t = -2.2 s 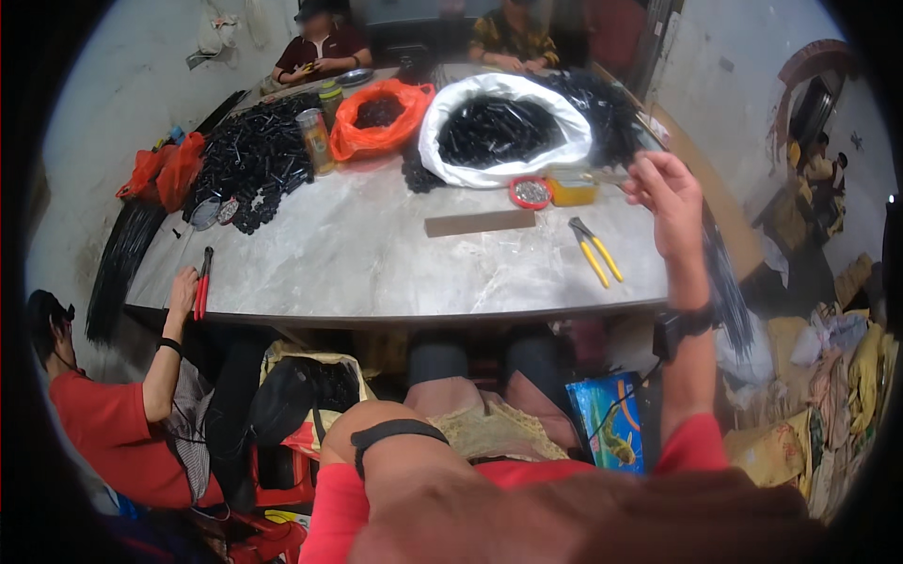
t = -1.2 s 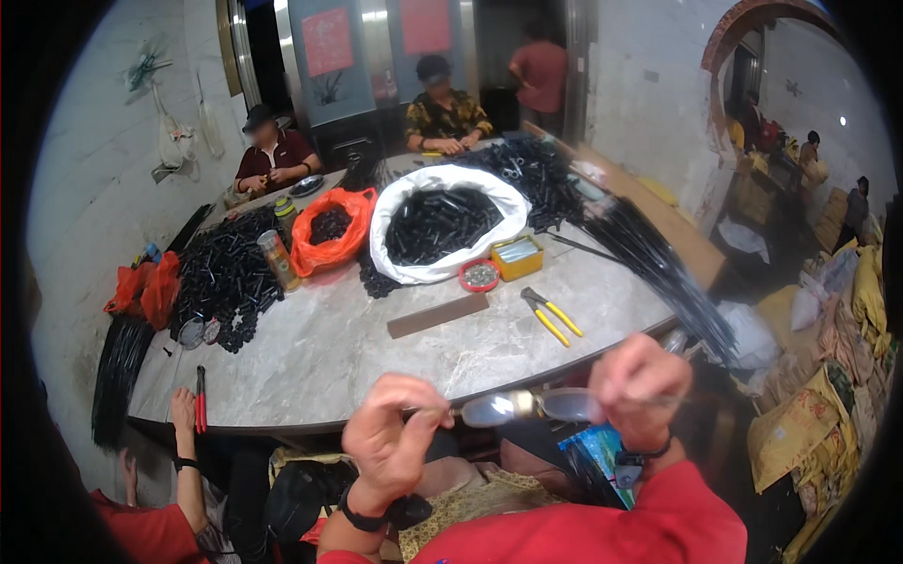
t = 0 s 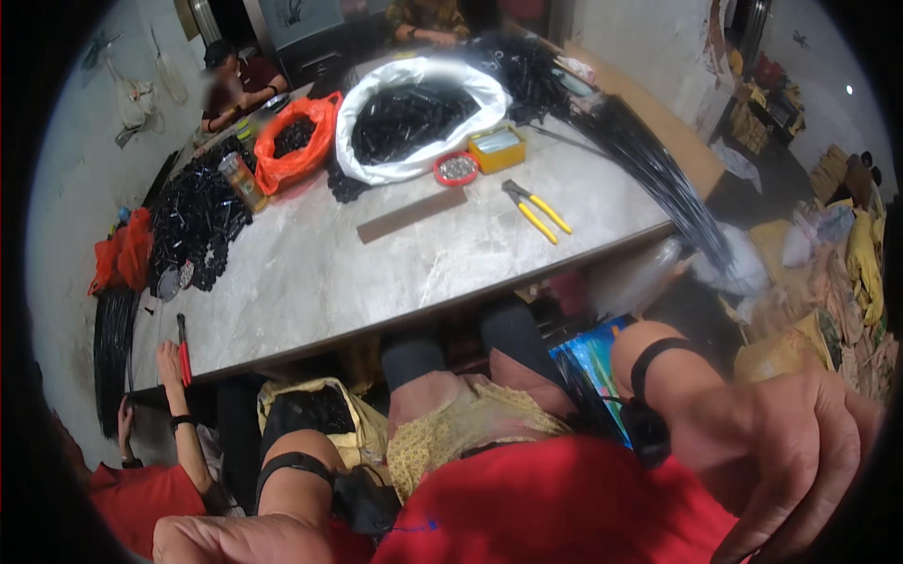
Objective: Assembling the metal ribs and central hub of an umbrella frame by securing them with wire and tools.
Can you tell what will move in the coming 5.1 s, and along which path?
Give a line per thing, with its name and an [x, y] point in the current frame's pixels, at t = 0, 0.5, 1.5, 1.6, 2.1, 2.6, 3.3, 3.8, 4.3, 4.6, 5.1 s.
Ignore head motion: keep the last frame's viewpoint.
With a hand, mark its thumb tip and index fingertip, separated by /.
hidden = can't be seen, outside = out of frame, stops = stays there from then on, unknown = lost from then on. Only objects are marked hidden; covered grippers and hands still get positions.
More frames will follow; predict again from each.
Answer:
bundle of black umbrella ribs: hidden hidden hidden hidden hidden [621, 178] [606, 207] [595, 236] [593, 240] [592, 240] [583, 232]

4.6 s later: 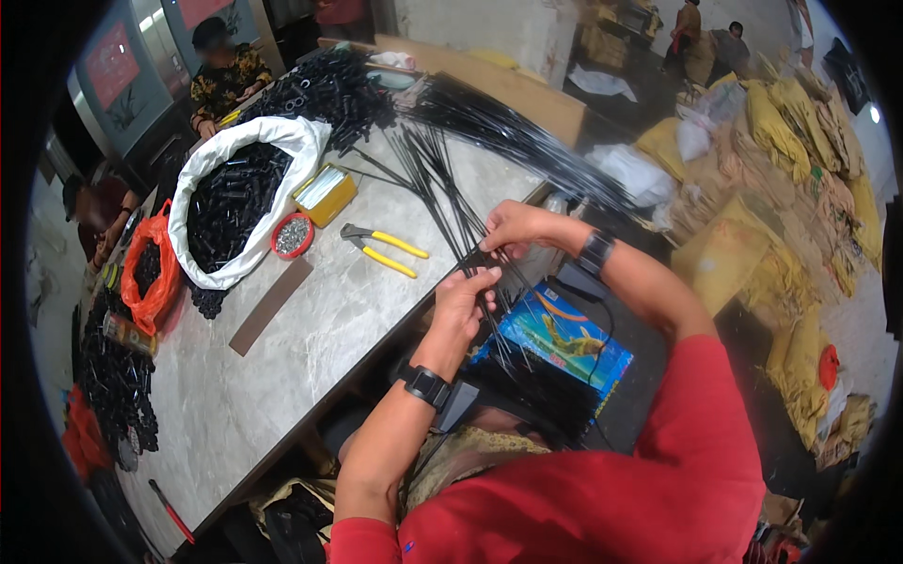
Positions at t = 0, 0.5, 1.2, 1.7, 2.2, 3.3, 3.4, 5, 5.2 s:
bundle of black umbrella ribs: [463, 248] [448, 244] [413, 243] [399, 249] [301, 284] [198, 320] [198, 321] [228, 311] [226, 322]
left hand: [496, 271]/[488, 271] [462, 265]/[466, 271] [413, 260]/[425, 267] [400, 272]/[409, 279] [305, 289]/[317, 300] [236, 395]/[262, 389] [240, 394]/[265, 386] [266, 389]/[281, 382] [268, 393]/[283, 388]
right hand: [483, 244]/[492, 248] [474, 227]/[487, 242] [447, 232]/[465, 238] [447, 210]/[454, 221] [504, 171]/[512, 174] [159, 273]/[155, 276] [159, 277]/[153, 275] [218, 287]/[237, 293] [220, 289]/[239, 292]

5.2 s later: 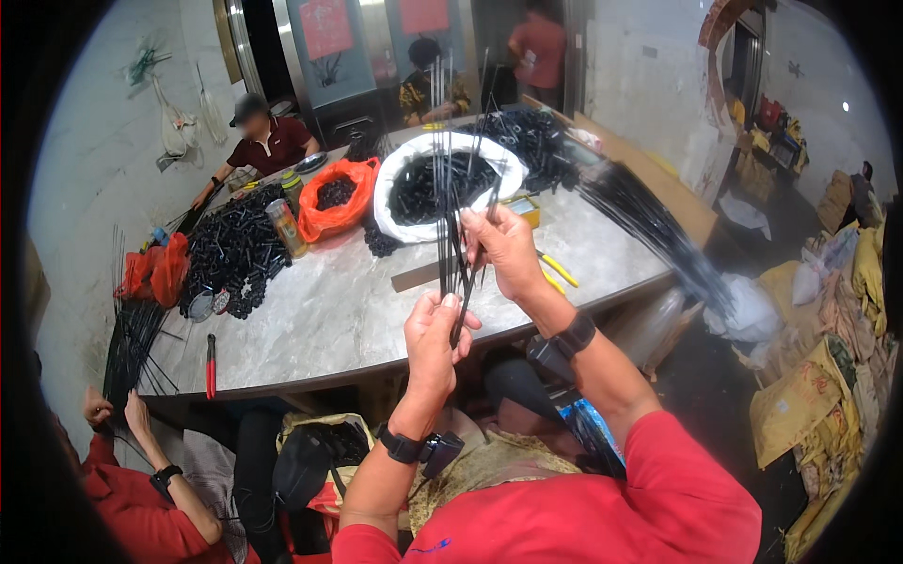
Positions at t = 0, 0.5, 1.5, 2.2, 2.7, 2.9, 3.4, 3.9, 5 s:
bundle of black umbrella ribs: [454, 237] [459, 241] [466, 242] [458, 247] [432, 263] [431, 265] [428, 268] [362, 268] [444, 285]
left hand: [451, 296]/[460, 301] [459, 298]/[461, 301] [456, 297]/[469, 308] [462, 326]/[474, 329] [434, 314]/[450, 314] [433, 314]/[448, 314] [431, 309]/[438, 308] [369, 290]/[376, 287] [456, 332]/[466, 323]
right hand: [468, 214]/[471, 227] [462, 222]/[466, 227] [461, 223]/[463, 234] [448, 232]/[426, 239] [425, 247]/[403, 253] [429, 255]/[420, 264] [438, 251]/[439, 265] [492, 222]/[493, 234] [437, 265]/[422, 260]

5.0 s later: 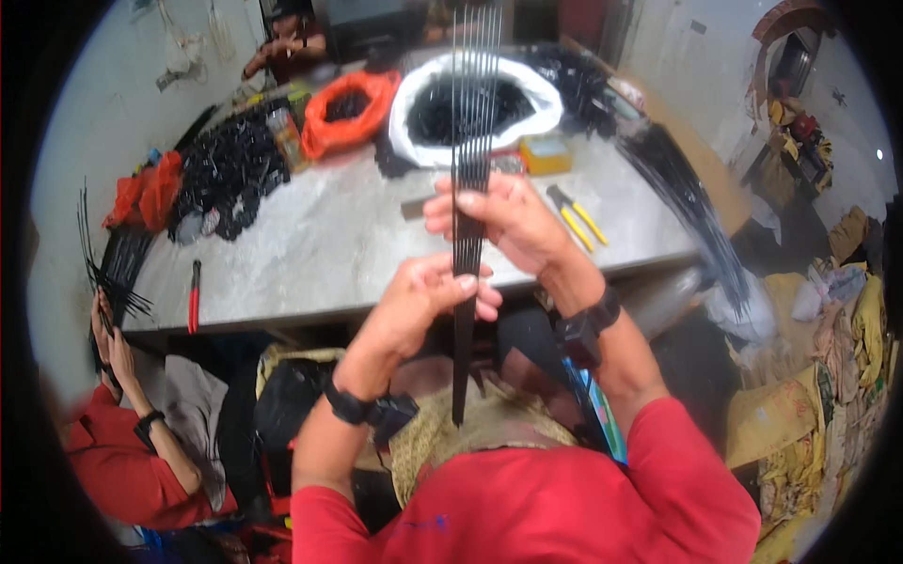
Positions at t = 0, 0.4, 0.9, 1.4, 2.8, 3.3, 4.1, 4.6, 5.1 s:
bundle of black umbrella ribs: [470, 219] [468, 249] [473, 248] [467, 271] [452, 253] [467, 260] [470, 267] [456, 255] [456, 245]
left hand: [478, 278]/[488, 267] [476, 289]/[489, 283] [479, 318]/[483, 314] [479, 317]/[483, 312] [470, 306]/[476, 304] [475, 325]/[482, 323] [469, 331]/[477, 327] [428, 308]/[427, 300] [459, 210]/[468, 197]
right hand: [466, 194]/[445, 186] [499, 145]/[434, 183] [455, 162]/[445, 172] [530, 326]/[539, 321] [507, 395]/[493, 374] [495, 237]/[492, 233] [458, 300]/[455, 285] [450, 300]/[449, 292] [451, 301]/[452, 291]

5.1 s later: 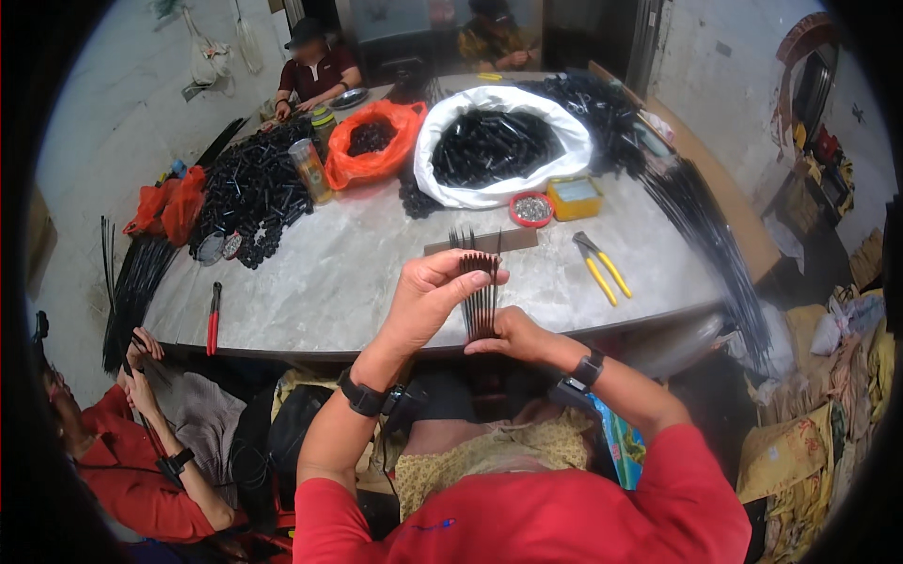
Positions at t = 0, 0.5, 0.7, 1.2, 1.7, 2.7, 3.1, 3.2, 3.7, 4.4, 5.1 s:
bundle of black umbrella ribs: [480, 303] [478, 306] [478, 307] [479, 308] [479, 299] [489, 271] [486, 268] [485, 268] [488, 268] [479, 285] [481, 295]
left hand: [484, 277]/[494, 262] [491, 286]/[499, 274] [491, 298]/[499, 290] [478, 315]/[485, 310] [474, 317]/[481, 304] [479, 306]/[488, 298] [476, 299]/[483, 292] [475, 300]/[482, 292] [477, 297]/[487, 281] [478, 284]/[485, 269] [483, 273]/[489, 262]
right hand: [472, 353]/[473, 343] [470, 355]/[475, 341] [472, 360]/[477, 341] [477, 300]/[471, 283] [471, 285]/[477, 273] [504, 238]/[500, 236] [581, 183]/[582, 184] [578, 186]/[580, 187] [578, 192]/[578, 191] [579, 183]/[578, 182] [569, 181]/[568, 178]

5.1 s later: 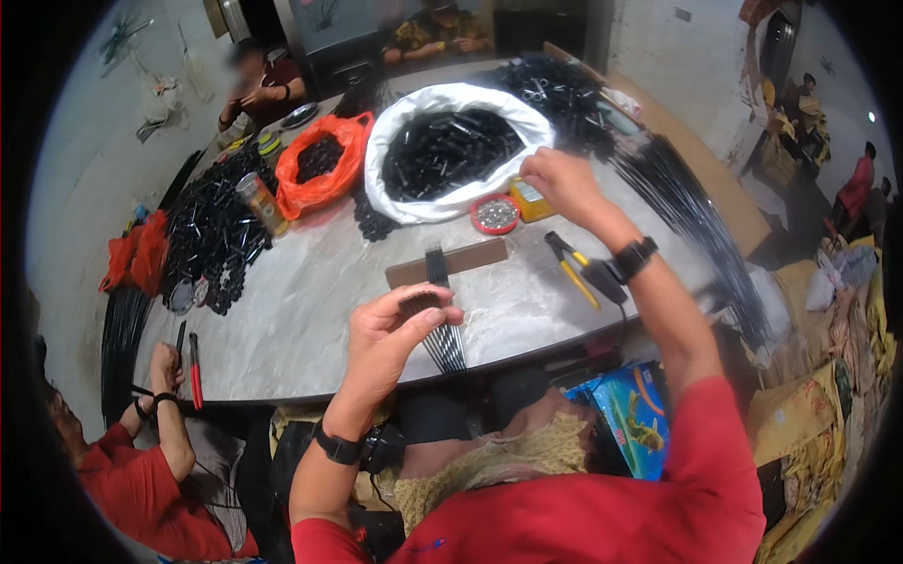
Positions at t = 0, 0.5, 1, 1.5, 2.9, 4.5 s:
short thin metal wire: hidden [497, 196] [459, 294] [463, 296] [442, 295] [432, 308]
left hand: [440, 312]/[446, 297] [434, 309]/[440, 292] [438, 308]/[444, 291] [438, 310]/[444, 293] [443, 316]/[449, 303] [451, 327]/[460, 320]
right hand: [531, 180]/[529, 177] [512, 197]/[515, 194] [480, 300]/[475, 296] [486, 300]/[479, 298] [460, 300]/[443, 293] [436, 350]/[430, 301]

